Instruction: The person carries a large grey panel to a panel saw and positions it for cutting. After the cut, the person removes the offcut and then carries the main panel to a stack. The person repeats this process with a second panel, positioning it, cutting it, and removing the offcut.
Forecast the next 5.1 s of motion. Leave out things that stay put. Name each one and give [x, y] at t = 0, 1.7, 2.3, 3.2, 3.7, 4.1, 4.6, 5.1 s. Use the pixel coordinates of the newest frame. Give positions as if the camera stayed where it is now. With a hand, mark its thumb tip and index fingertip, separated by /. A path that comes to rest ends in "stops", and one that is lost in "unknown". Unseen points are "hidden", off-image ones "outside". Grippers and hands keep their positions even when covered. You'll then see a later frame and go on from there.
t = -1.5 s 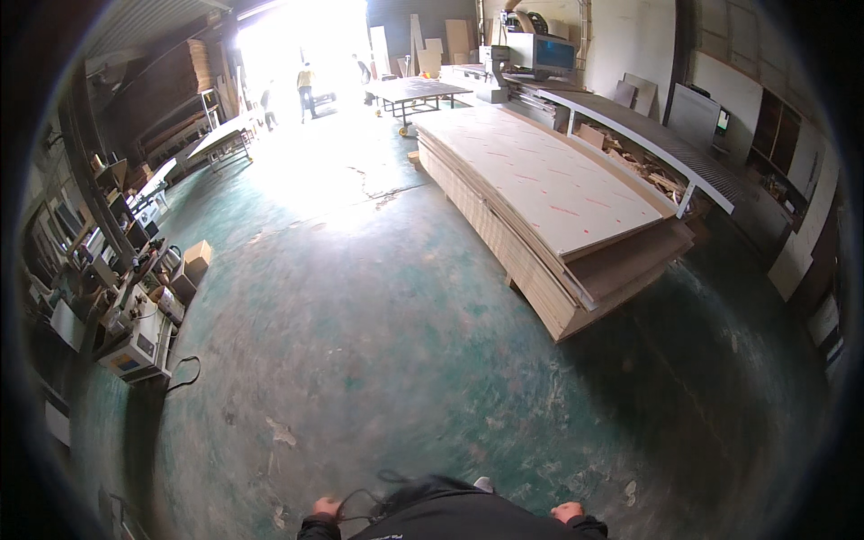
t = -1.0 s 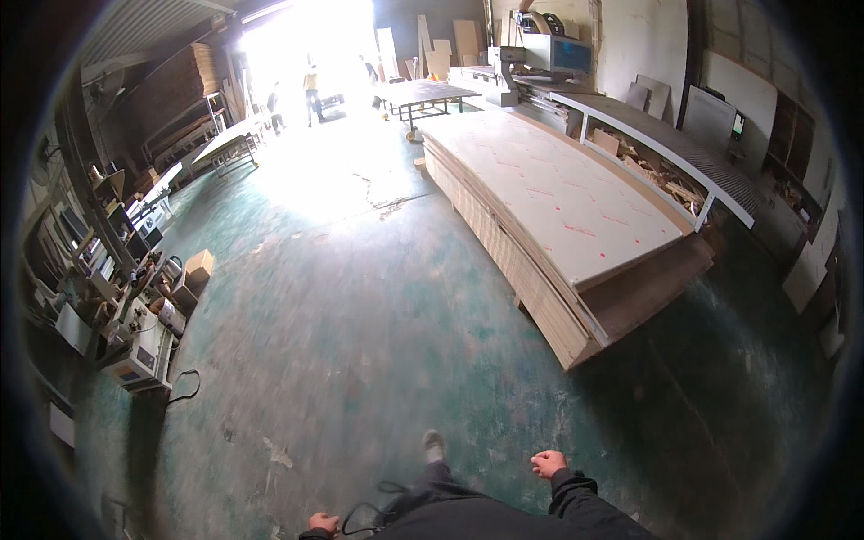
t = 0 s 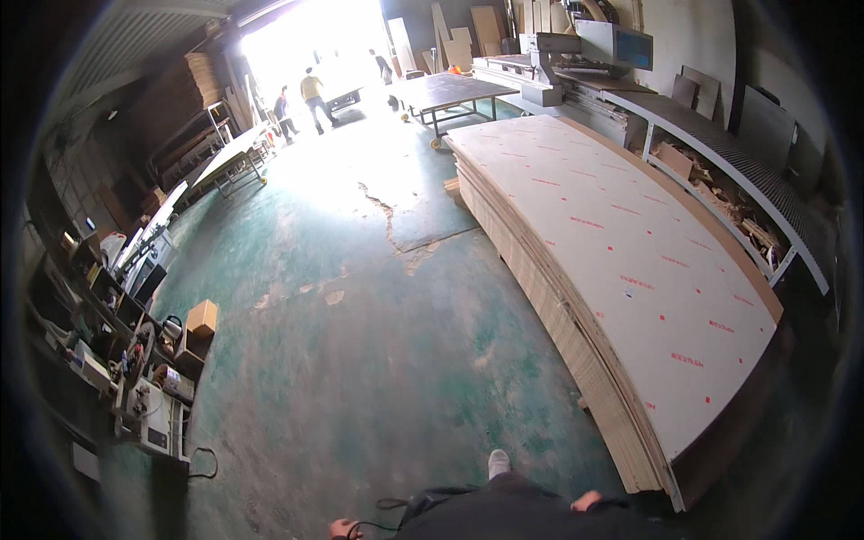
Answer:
wheeled cart with grey panel top: [448, 92] [448, 92] [448, 92] [448, 92] [448, 92] [449, 95] [434, 94] [422, 91]
left hand: [356, 520]/[352, 520] [348, 266]/[345, 271] [344, 193]/[343, 195] [379, 145]/[378, 146] [414, 120]/[413, 128] [418, 120]/[420, 125] [408, 125]/[407, 133] [406, 126]/[406, 133]
right hand: [569, 505]/[577, 506] [445, 192]/[449, 195] [428, 162]/[431, 165] [441, 133]/[442, 134] [462, 112]/[465, 116] [468, 107]/[469, 111] [460, 112]/[461, 118] [459, 113]/[459, 120]

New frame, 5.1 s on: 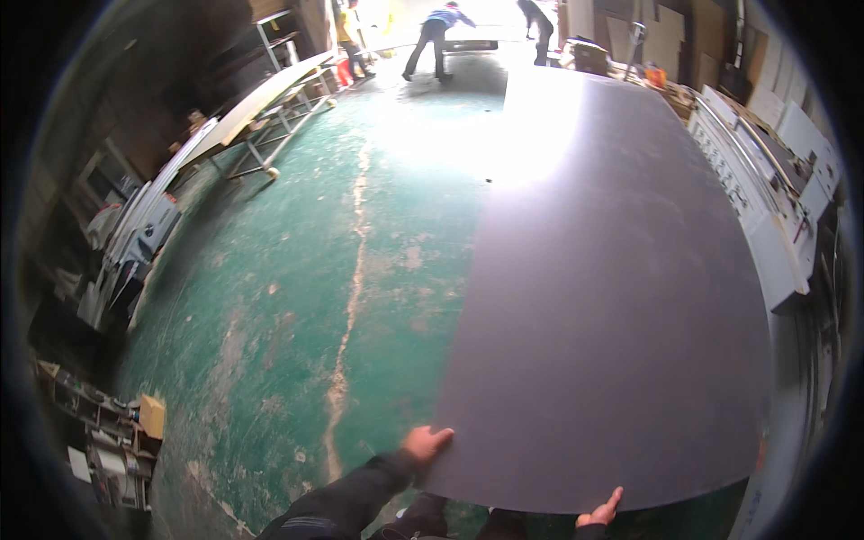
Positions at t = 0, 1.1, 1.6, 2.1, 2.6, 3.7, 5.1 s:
wheeled cart with grey panel top: [607, 263] [666, 340] [690, 333] [719, 321] [803, 232] stops
left hand: [448, 429]/[442, 434] [422, 429]/[388, 407] [598, 475]/[589, 440] [702, 445]/[707, 418] [765, 430]/[768, 411] unknown
right hand: [623, 487]/[611, 480] [571, 495]/[553, 495] outside [718, 534]/[714, 534] unknown

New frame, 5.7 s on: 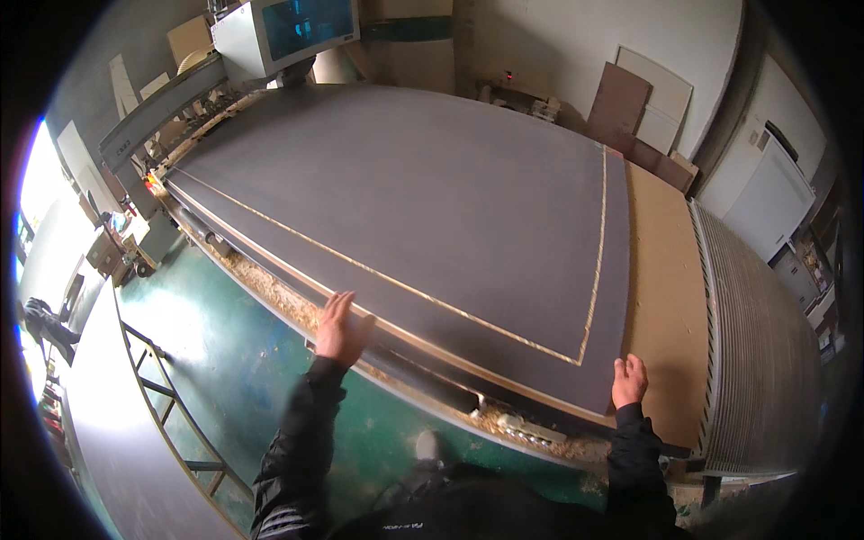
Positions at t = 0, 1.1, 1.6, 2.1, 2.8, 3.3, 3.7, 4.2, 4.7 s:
left hand: [369, 320]/[351, 297] [424, 272]/[409, 255] [424, 272]/[409, 255] [423, 275]/[412, 258] [475, 311]/[460, 315] [478, 335]/[472, 332] [492, 344]/[490, 336] [498, 345]/[493, 336] [457, 351]/[454, 306]
right hand: [619, 362]/[628, 356] [617, 338]/[632, 348] [618, 339]/[634, 348] [613, 329]/[626, 333] [619, 332]/[625, 339] [607, 343]/[615, 337] [607, 353]/[621, 343] [612, 361]/[626, 351] [610, 358]/[626, 354]

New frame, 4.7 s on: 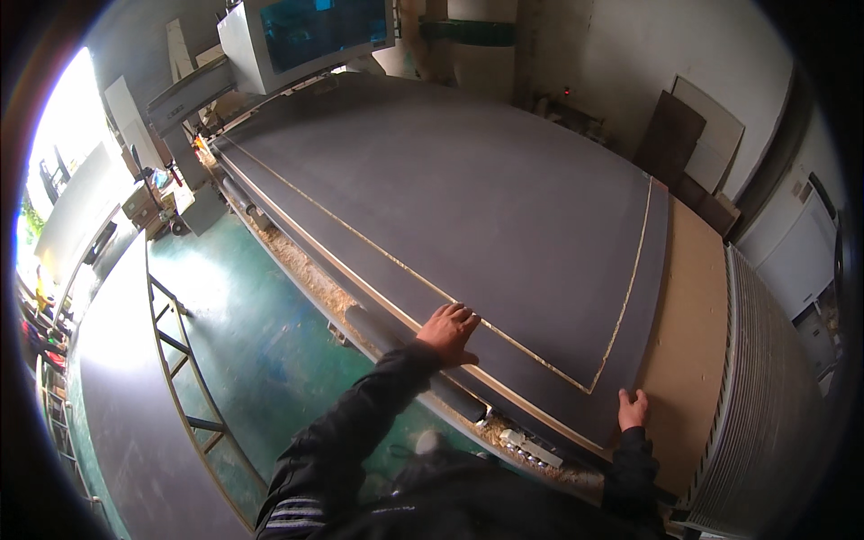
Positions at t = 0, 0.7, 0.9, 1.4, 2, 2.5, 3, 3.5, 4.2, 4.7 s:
large grey cut panel: [452, 189] [452, 189] [452, 189] [452, 189] [452, 189] [549, 233] [580, 257] [634, 304] [667, 327] [690, 352]
narrow grey border offcut: [358, 259] [358, 259] [358, 259] [358, 259] [358, 259] [424, 305] [443, 322] [488, 353] [555, 400] [590, 413]
left hand: [475, 358]/[480, 314] [463, 362]/[482, 313] [469, 338]/[474, 294] [457, 305]/[456, 280] [446, 287]/[451, 272] [468, 294]/[474, 284] [527, 337]/[520, 310] [557, 361]/[554, 333] [621, 390]/[607, 368] [631, 411]/[626, 390]
right hand: [622, 392]/[638, 390] [619, 393]/[634, 394] [615, 391]/[637, 388] [595, 420]/[612, 412] [516, 465]/[526, 454] [526, 528]/[535, 521] outside outside outside outside

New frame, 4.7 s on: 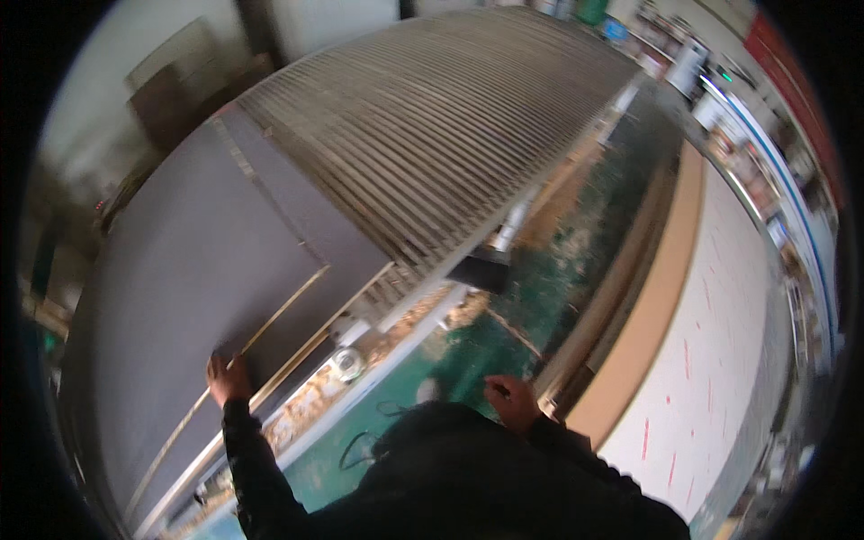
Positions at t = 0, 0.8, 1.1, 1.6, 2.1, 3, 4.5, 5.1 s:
large grey cut panel: [175, 297] [242, 217] [266, 182] [273, 186] [333, 152] [533, 55] stops
narrow grey border offcut: [196, 432] [262, 350] [239, 375] [292, 326] [335, 288] [527, 140] stops
left hand: [236, 357]/[219, 355] [265, 316]/[255, 313] [291, 306]/[281, 293] [358, 232]/[328, 254] [456, 190]/[423, 204] [511, 173]/[494, 173] [546, 141]/[534, 134] [550, 115]/[540, 116]
right hand: [485, 394]/[486, 384] [547, 296]/[540, 292] [582, 253]/[577, 248] [594, 220]/[591, 219] [606, 171]/[602, 170] [614, 147]/[611, 145] [608, 103]/[605, 98] [612, 98]/[608, 93]

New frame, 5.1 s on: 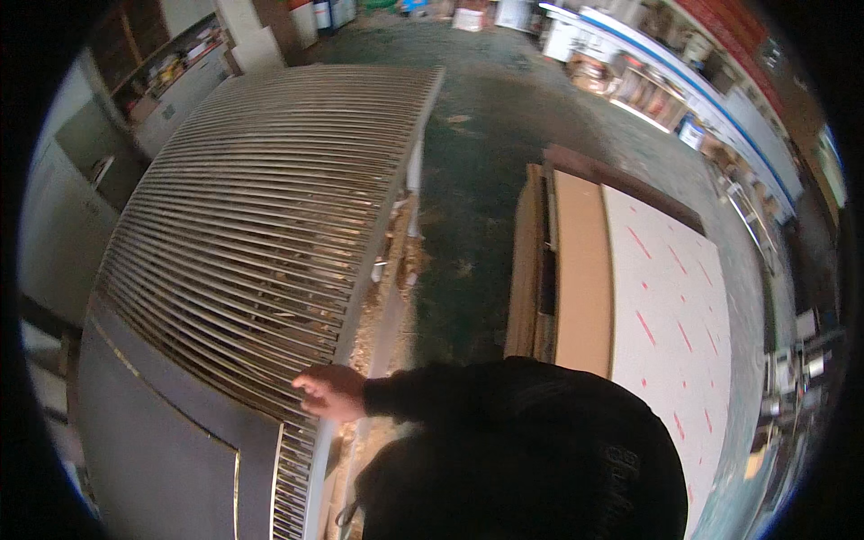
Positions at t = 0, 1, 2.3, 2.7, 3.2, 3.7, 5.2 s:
large grey cut panel: [142, 466] [142, 466] [158, 425] [157, 427] [143, 379] [164, 253] [185, 206]
narrow grey border offcut: [257, 499] [257, 499] [279, 479] [275, 501] [284, 441] [294, 409] [308, 332]
left hand: outside outside outside outside outside outside [350, 227]/[350, 267]
right hand: [307, 403]/[297, 381] [295, 355]/[274, 341] [302, 357]/[262, 345] [313, 327]/[271, 317] [311, 310]/[270, 296] [320, 292]/[279, 280] [392, 107]/[356, 104]

